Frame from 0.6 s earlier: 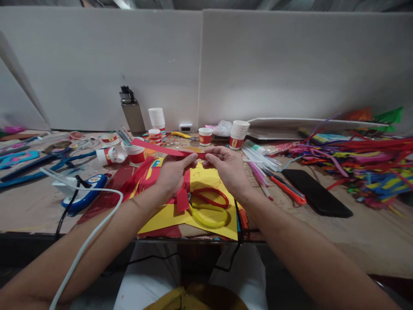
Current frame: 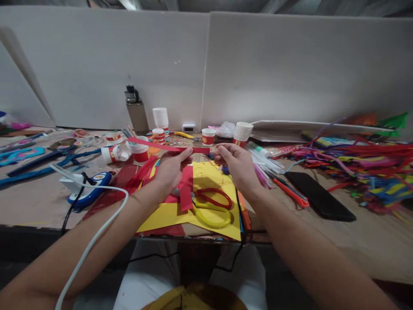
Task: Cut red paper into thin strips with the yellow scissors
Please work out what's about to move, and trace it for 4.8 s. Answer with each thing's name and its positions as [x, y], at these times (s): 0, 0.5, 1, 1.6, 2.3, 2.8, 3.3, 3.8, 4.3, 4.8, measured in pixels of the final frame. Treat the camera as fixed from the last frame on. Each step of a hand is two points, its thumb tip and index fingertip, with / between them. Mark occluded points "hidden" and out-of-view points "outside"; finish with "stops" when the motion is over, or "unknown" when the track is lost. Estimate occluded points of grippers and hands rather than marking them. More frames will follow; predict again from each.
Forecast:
long red paper strip: [170, 149] [180, 145] [181, 146] [178, 145] [185, 146] [184, 148] [185, 148] [186, 147] [186, 151] [185, 153]
left hand: [194, 148]/[189, 149] [201, 152]/[197, 151] [197, 149]/[191, 150] [198, 150]/[193, 155] [197, 151]/[196, 150] [196, 150]/[191, 152] [202, 155]/[197, 157] [195, 149]/[194, 152] [198, 153]/[193, 156] [198, 152]/[192, 156]
right hand: [216, 148]/[214, 148] [209, 157]/[211, 161] [209, 158]/[210, 161] [203, 163]/[205, 163] [205, 163]/[208, 168] [203, 165]/[206, 170] [199, 169]/[200, 167] [200, 170]/[201, 174] [200, 168]/[208, 178] [200, 169]/[206, 179]

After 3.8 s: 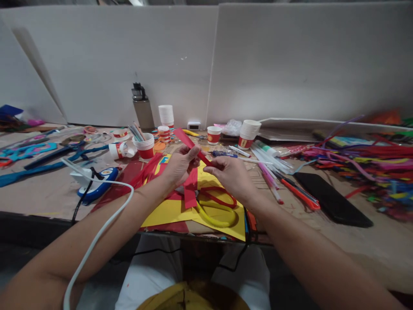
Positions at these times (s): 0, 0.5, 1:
right hand: [205, 168]/[206, 172] [205, 166]/[213, 177] [205, 167]/[211, 178]

